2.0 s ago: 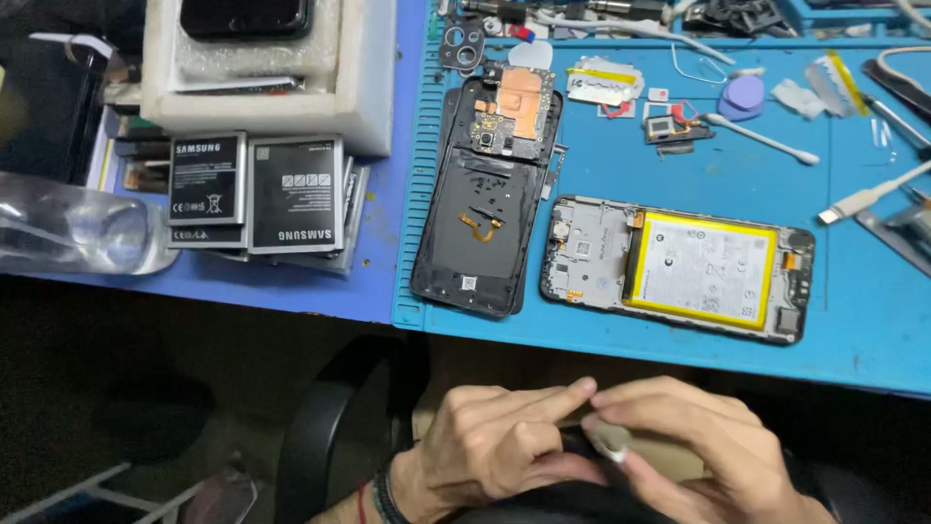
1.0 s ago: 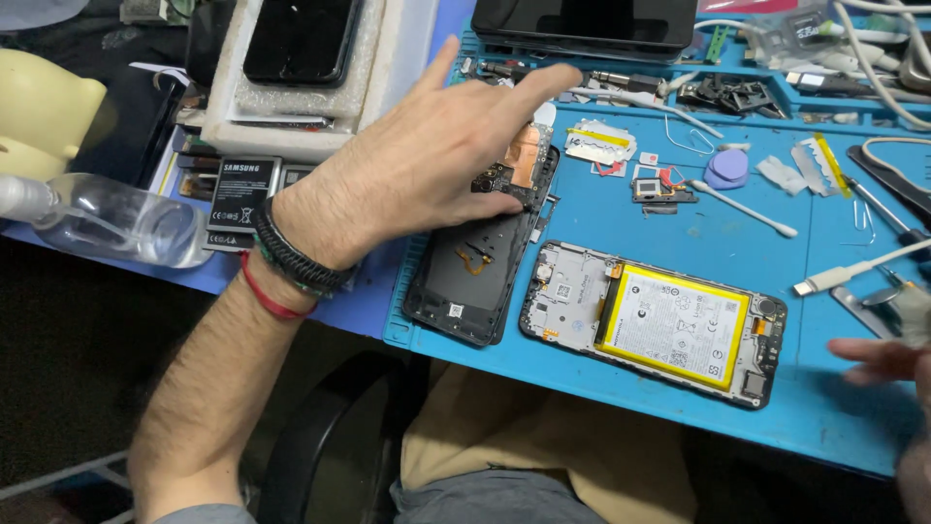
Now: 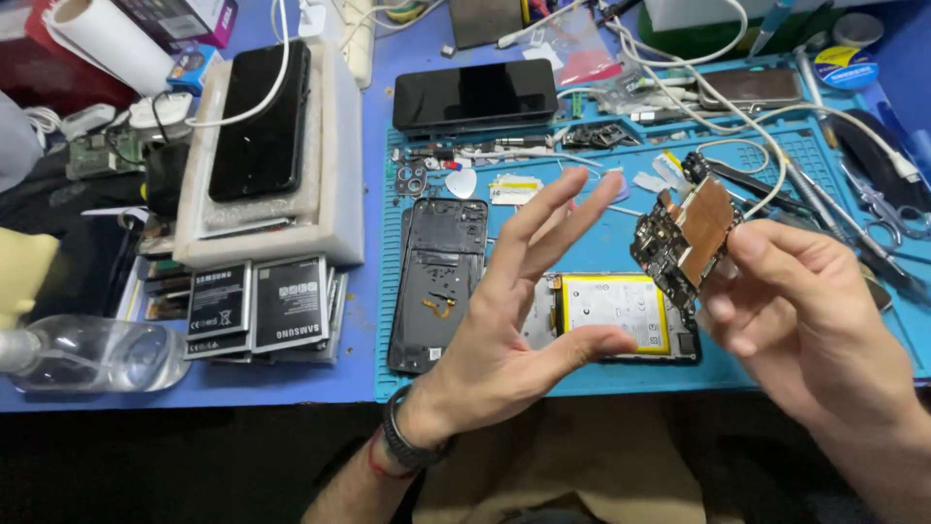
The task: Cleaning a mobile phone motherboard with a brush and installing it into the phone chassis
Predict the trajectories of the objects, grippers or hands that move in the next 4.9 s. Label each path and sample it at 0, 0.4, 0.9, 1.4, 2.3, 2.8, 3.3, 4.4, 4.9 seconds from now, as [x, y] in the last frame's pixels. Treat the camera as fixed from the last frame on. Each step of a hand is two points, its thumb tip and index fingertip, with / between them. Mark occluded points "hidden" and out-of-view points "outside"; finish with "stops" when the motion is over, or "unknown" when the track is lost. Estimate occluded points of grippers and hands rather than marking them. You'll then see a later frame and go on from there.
phone motherboard with copper shielding: [687, 243] [638, 301] [605, 296] [585, 315] [593, 317] [597, 315] [591, 312] [589, 312] [582, 305]
white cleaning brush: [680, 231] [701, 242] [726, 254] [698, 289] [668, 325] [664, 328] [641, 365] [640, 348] [630, 353]
left hand: [629, 341]/[580, 179] [656, 363]/[634, 188] [597, 347]/[593, 229] [581, 363]/[550, 240] [587, 359]/[546, 240] [595, 357]/[546, 239] [581, 353]/[550, 236] [578, 351]/[515, 232] [572, 340]/[504, 230]
right hand: [741, 238]/[720, 256] [682, 299]/[643, 308] [749, 285]/[724, 285] [717, 319]/[713, 292] [700, 288]/[680, 290] [688, 291]/[672, 298] [663, 329]/[643, 335] [659, 309]/[643, 325] [656, 314]/[636, 331]

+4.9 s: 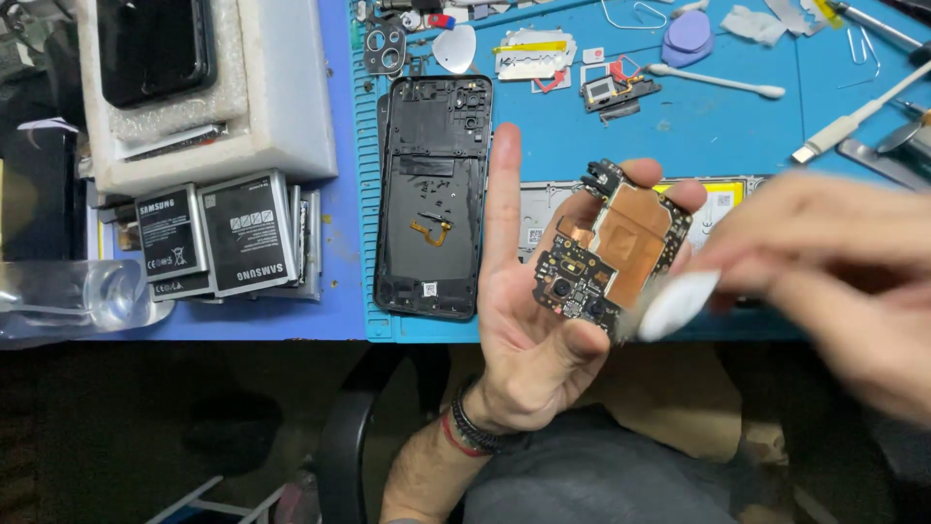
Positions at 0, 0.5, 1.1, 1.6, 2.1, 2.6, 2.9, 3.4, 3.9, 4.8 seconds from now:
phone motherboard with copper shielding: [612, 250] [612, 263] [610, 264] [615, 259] [613, 259] [617, 256] [618, 260] [612, 263] [614, 265] [614, 274]
white cleaning brush: [678, 303] [703, 246] [703, 251] [650, 343] [698, 252] [673, 326] [694, 272] [683, 301] [701, 244] [658, 345]
left hand: [586, 331]/[504, 128] [600, 339]/[505, 130] [592, 334]/[500, 129] [595, 333]/[451, 144] [605, 334]/[474, 140] [598, 339]/[493, 140] [596, 343]/[521, 155] [589, 346]/[508, 157] [608, 347]/[508, 160] [605, 367]/[503, 168]
right hand: [725, 250]/[690, 273] [753, 206]/[733, 216] [737, 222]/[717, 235] [699, 303]/[671, 310] [756, 209]/[728, 217] [727, 276]/[681, 282] [743, 224]/[719, 231] [736, 254]/[705, 259] [738, 194]/[721, 210] [699, 302]/[669, 320]

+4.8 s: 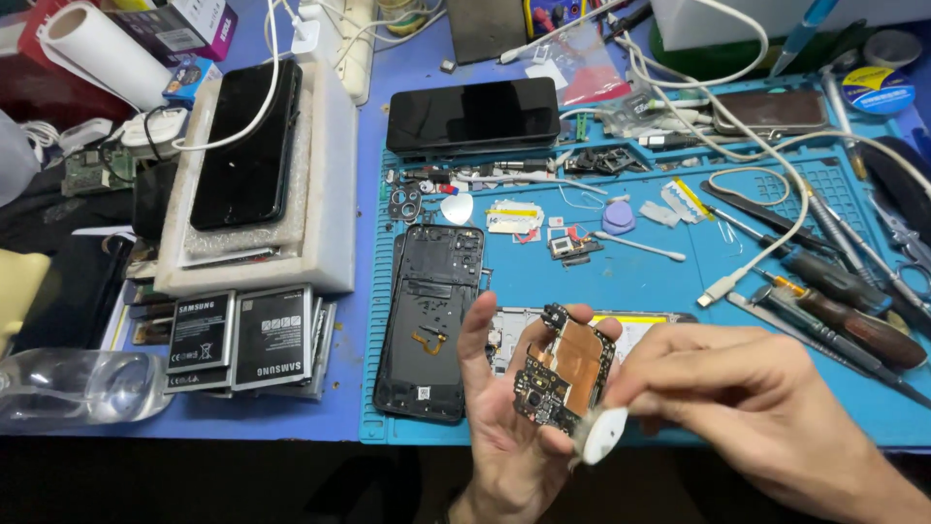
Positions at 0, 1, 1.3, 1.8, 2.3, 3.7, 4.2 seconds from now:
phone motherboard with copper shielding: [564, 371] [567, 358] [562, 360] [565, 358] [562, 356] [565, 359] [580, 336]
white cleaning brush: [604, 434] [614, 436] [636, 360] [622, 430] [619, 403] [656, 328] [643, 371]
left hand: [559, 436]/[488, 294] [554, 423]/[504, 281] [558, 417]/[502, 280] [552, 421]/[508, 284] [553, 417]/[510, 284] [567, 413]/[501, 281] [598, 389]/[527, 300]
right hand: [629, 399]/[610, 413] [661, 315]/[649, 327] [653, 327]/[645, 335] [658, 338]/[642, 348] [644, 361]/[624, 370] [709, 312]/[691, 305] [662, 416]/[643, 381]

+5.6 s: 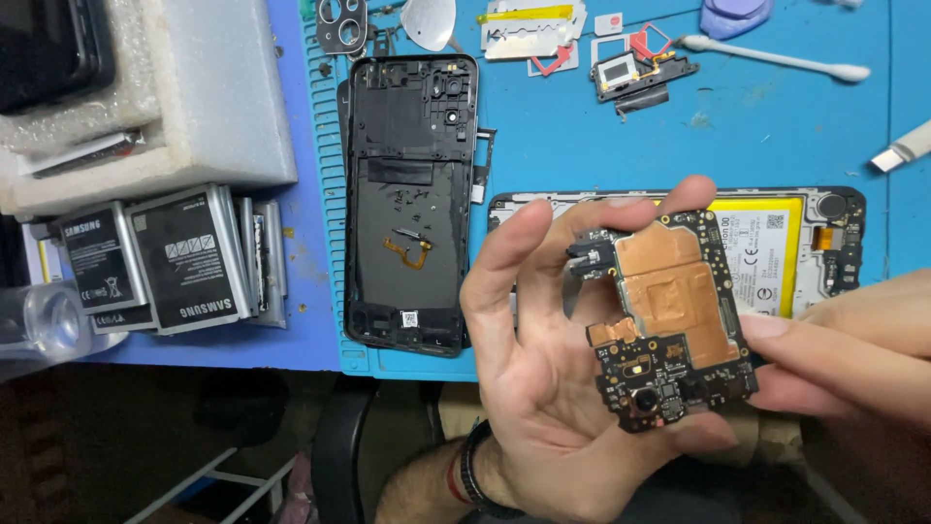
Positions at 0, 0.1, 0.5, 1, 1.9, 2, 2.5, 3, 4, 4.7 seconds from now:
phone motherboard with copper shielding: [668, 317] [656, 321] [673, 334] [701, 346] [682, 324] [678, 322] [666, 334] [676, 342] [660, 361] [665, 360]
white cleaning brush: [748, 309] [752, 299] [815, 276] [825, 313] [751, 292] [772, 323] [754, 319] [729, 282] [768, 349] [720, 295]
left hand: [708, 433]/[539, 220] [705, 444]/[529, 231] [738, 434]/[545, 284] [772, 422]/[574, 321] [746, 403]/[571, 268] [752, 405]/[574, 267] [741, 410]/[562, 280] [755, 425]/[576, 297] [755, 448]/[556, 319] [765, 457]/[555, 315]
right hand: [763, 413]/[748, 313] [757, 395]/[797, 293] [839, 326]/[805, 312] [871, 356]/[878, 317] [789, 328]/[819, 313] [810, 365]/[845, 344] [778, 352]/[813, 344] [756, 309]/[792, 301] [801, 385]/[821, 363] [755, 332]/[787, 311]

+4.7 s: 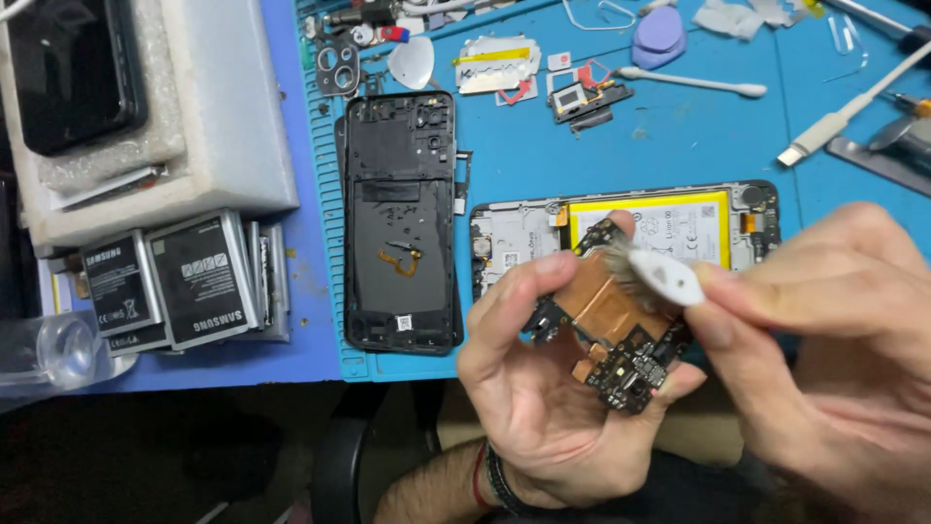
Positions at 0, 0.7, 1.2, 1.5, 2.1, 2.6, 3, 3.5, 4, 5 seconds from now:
phone motherboard with copper shielding: [611, 316] [613, 302] [624, 304] [626, 314] [622, 322] [605, 310] [580, 288] [594, 285] [626, 319] [590, 307]
white cleaning brush: [665, 275] [756, 312] [695, 304] [697, 303] [716, 317] [680, 294] [658, 310] [687, 277] [671, 262] [695, 323]
left hand: [691, 382]/[524, 290] [699, 377]/[503, 274] [716, 372]/[521, 287] [718, 382]/[521, 292] [724, 379]/[522, 296] [690, 361]/[531, 265] [567, 319]/[522, 268] [697, 333]/[523, 254] [702, 390]/[530, 280] [684, 384]/[500, 278]
right hand: [696, 304]/[717, 282] [810, 344]/[803, 321] [738, 330]/[742, 302] [722, 319]/[739, 294] [725, 318]/[734, 313] [708, 298]/[704, 312] [723, 277]/[739, 304] [707, 288]/[722, 269] [712, 303]/[732, 278] [721, 345]/[743, 321]

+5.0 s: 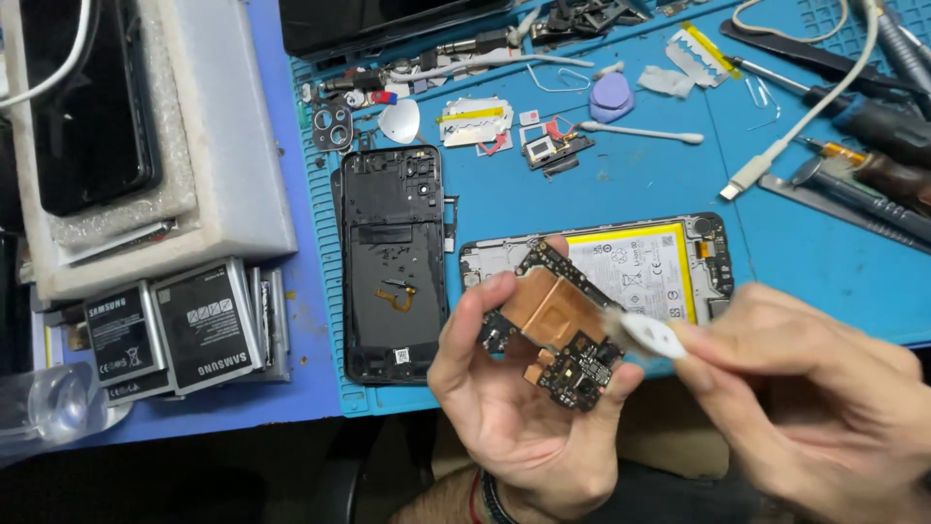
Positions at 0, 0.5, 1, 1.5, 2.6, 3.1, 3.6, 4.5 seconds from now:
phone motherboard with copper shielding: [554, 323] [563, 320] [542, 324] [568, 308] [556, 319] [559, 316] [563, 313] [572, 331]
white cleaning brush: [652, 335] [720, 338] [676, 340] [753, 299] [691, 307] [665, 314] [649, 318] [703, 361]
left hand: [636, 384]/[476, 303] [633, 381]/[473, 290] [612, 390]/[448, 289] [620, 383]/[489, 247] [499, 312]/[526, 292] unknown
right hand: [675, 353]/[690, 330] [771, 357]/[760, 330] [736, 358]/[728, 330] [811, 279]/[760, 259] [737, 324]/[719, 291] unknown

